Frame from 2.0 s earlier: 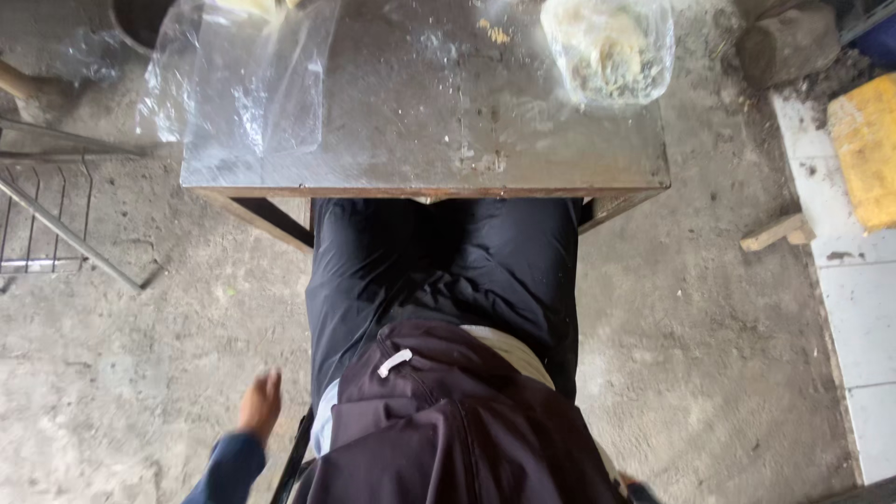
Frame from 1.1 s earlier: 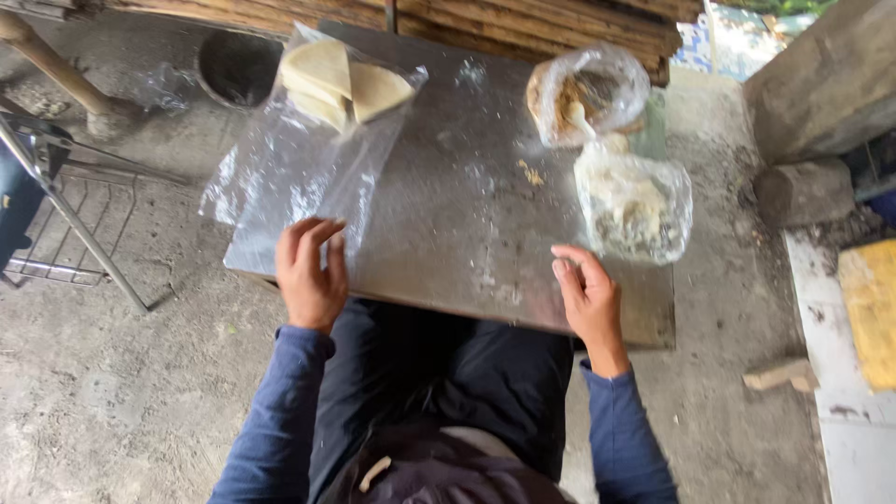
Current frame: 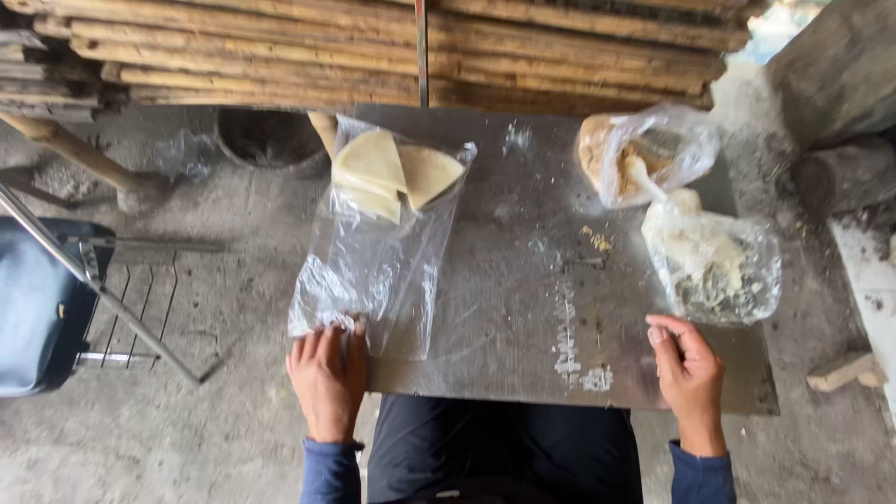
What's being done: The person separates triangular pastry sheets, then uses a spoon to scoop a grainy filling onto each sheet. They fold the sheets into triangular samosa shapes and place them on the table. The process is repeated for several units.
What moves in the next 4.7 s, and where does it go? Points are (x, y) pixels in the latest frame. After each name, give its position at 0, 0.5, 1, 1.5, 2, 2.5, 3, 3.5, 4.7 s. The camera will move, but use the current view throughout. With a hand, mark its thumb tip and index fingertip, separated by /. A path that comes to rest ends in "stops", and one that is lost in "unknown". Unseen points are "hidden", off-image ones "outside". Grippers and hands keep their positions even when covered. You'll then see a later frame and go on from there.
small stack of triangular pastry sheets: hidden hidden hidden (366, 170) (370, 171) (399, 359) (439, 357) (491, 223) (496, 214)
left hand: (355, 331)/(340, 312) (403, 310)/(385, 312) (389, 269)/(392, 246) (398, 196)/(388, 167) (384, 199)/(381, 189) (386, 393)/(388, 378) (409, 314)/(416, 300) (462, 203)/(474, 200) (482, 227)/(489, 216)
right hand: (653, 328)/(651, 316) (650, 327)/(647, 318) (644, 324)/(644, 317) (642, 327)/(642, 318) (645, 328)/(644, 319) (644, 328)/(643, 319) (646, 335)/(647, 325) (617, 307)/(621, 282) (506, 230)/(533, 179)

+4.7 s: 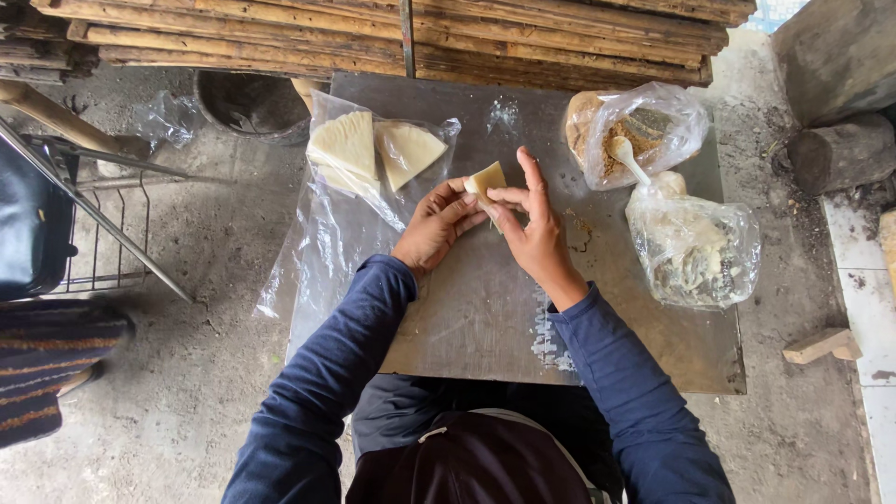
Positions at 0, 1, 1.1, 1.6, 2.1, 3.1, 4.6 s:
small stack of triangular pastry sheets: (486, 185) (484, 195) (483, 195) (480, 206) (475, 206) (467, 195) (467, 194)
triangular pastry sheet: hidden hidden hidden (497, 197) (484, 200) (492, 121) (483, 122)
left hand: (470, 197)/(479, 184) (477, 204)/(478, 196) (478, 206)/(478, 196) (474, 204)/(475, 196) (476, 201)/(469, 196) (455, 188)/(451, 187) (457, 186)/(460, 186)
right hand: (495, 204)/(528, 150) (496, 206)/(521, 160) (495, 206)/(519, 161) (506, 198)/(527, 160) (493, 207)/(514, 164) (509, 148)/(511, 100) (475, 206)/(483, 150)

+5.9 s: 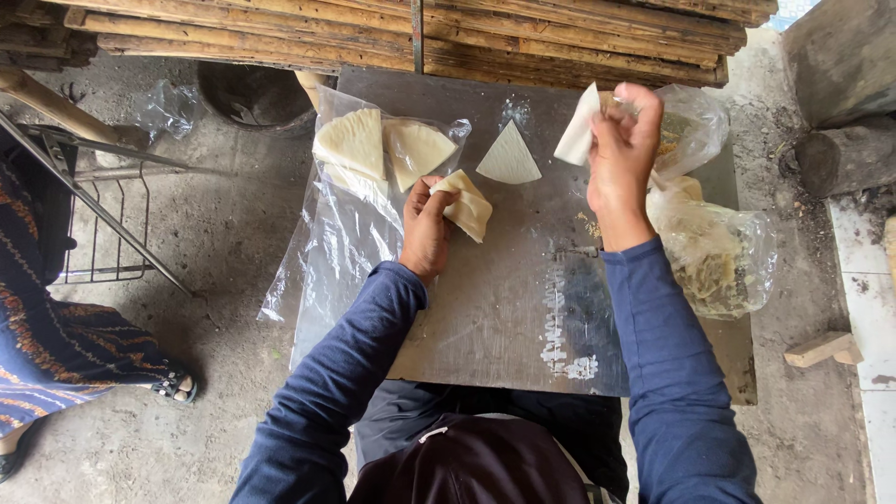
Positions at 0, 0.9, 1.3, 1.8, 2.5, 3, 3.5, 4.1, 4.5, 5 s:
triangular pastry sheet: (578, 129) (507, 156) (506, 155) (504, 153) (504, 153) (504, 153) (504, 153) hidden hidden hidden
triangular pastry sheet: hidden hidden hidden hidden hidden (540, 156) (543, 158) (509, 165) stops
left hand: (451, 191)/(448, 186) (455, 191)/(450, 186) (455, 190)/(451, 185) (459, 190)/(454, 185) (475, 193)/(466, 186) (467, 188)/(458, 184) (460, 186)/(453, 182) stops
right hand: (596, 112)/(621, 89) (516, 172)/(530, 121) (511, 179)/(527, 124) (516, 176)/(532, 133) (493, 196)/(498, 155) (561, 143)/(585, 115) (567, 142)/(585, 113) (536, 145)/(539, 112) (516, 189)/(499, 157) (505, 201)/(482, 174)

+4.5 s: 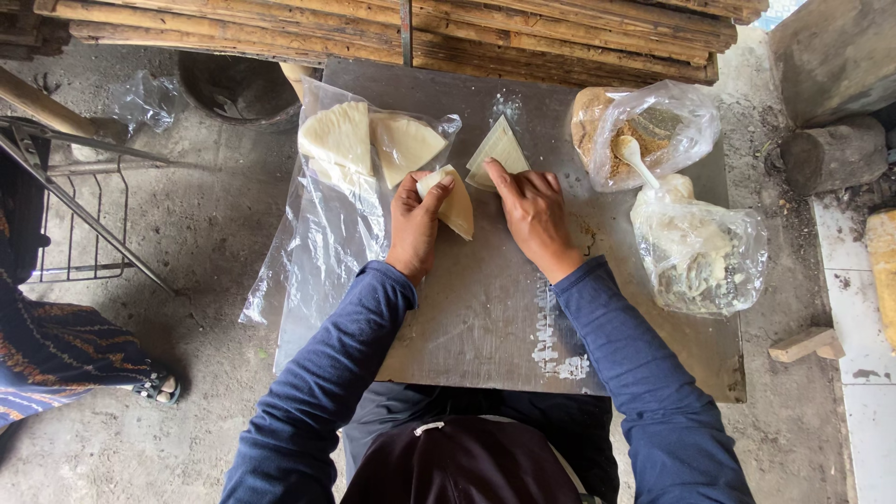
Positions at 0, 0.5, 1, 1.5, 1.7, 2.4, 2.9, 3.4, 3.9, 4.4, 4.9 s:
small stack of triangular pastry sheets: (451, 199) (449, 198) (454, 197) (474, 191) (478, 188) (465, 204) (457, 203) (445, 199) (442, 194) (440, 193) (450, 188)
triangular pastry sheet: hidden hidden hidden hidden hidden hidden (516, 191) (495, 179) (499, 171) (500, 173) (506, 162)
left hand: (445, 181)/(440, 176) (444, 181)/(437, 176) (449, 182)/(444, 179) (468, 195)/(475, 181) (467, 198)/(476, 181) (469, 197)/(465, 184) (459, 190)/(457, 186) (439, 182)/(435, 177) (434, 180)/(433, 176) (430, 178)/(431, 173) (442, 180)/(439, 177)
right hand: (507, 187)/(491, 154) (496, 199)/(473, 171) (492, 195)/(501, 162) (493, 192)/(506, 160) (498, 189)/(510, 161) (485, 200)/(492, 173) (532, 174)/(543, 150) (516, 175)/(502, 151) (491, 217)/(468, 196) (491, 223)/(469, 203) (502, 206)/(486, 183)

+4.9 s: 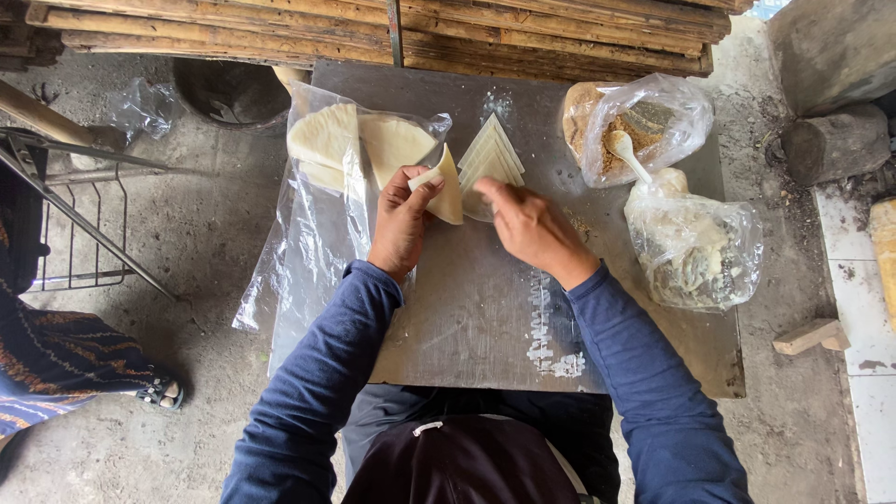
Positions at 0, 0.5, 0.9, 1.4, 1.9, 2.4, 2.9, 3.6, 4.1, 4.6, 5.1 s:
small stack of triangular pastry sheets: (442, 188) (463, 191) (472, 186) (467, 192) (464, 187) (435, 188) (437, 187) (439, 188) (446, 190) (474, 193) (477, 200)
triangular pastry sheet: hidden hidden hidden (476, 183) (521, 168) (558, 153) (492, 187) (497, 194) (500, 183) stops
left hand: (434, 180)/(432, 177) (441, 186)/(461, 178) (454, 193)/(468, 180) (462, 198)/(467, 185) (441, 184)/(443, 185) (421, 179)/(426, 176) (422, 180)/(426, 176) (425, 179)/(429, 176) (433, 182)/(437, 180) (465, 201)/(474, 192) (473, 208)/(471, 195)
right hand: (495, 205)/(479, 182) (474, 210)/(483, 175) (477, 207)/(492, 171) (481, 203)/(491, 174) (549, 163)/(563, 142) (567, 147)/(577, 130) (493, 225)/(476, 207) (482, 238)/(471, 220) (494, 225)/(483, 216) (481, 217)/(497, 186) (490, 214)/(499, 183)

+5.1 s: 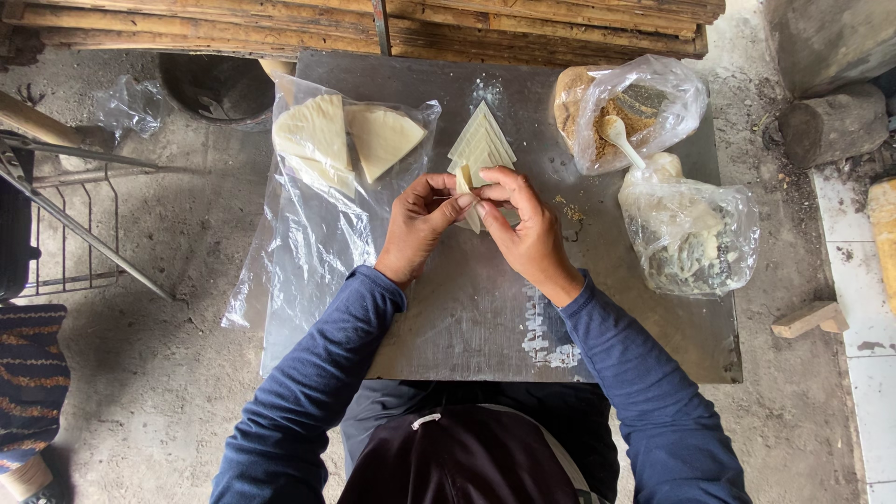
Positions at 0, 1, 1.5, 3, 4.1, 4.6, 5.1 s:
small stack of triangular pastry sheets: (466, 190) (470, 203) (468, 179) (423, 174) (474, 216) stops
triangular pastry sheet: hidden (483, 195) (518, 166) (481, 200) (482, 174) stops
left hand: (463, 199)/(461, 186) (459, 197)/(461, 191) (445, 187)/(447, 184) (401, 166)/(401, 159) (472, 207)/(471, 200) stops
right hand: (480, 205)/(488, 173) (496, 190)/(505, 166) (547, 156)/(559, 137) (479, 244)/(460, 229) (485, 215)/(496, 177) (499, 208)/(507, 171) (495, 215)/(501, 178)

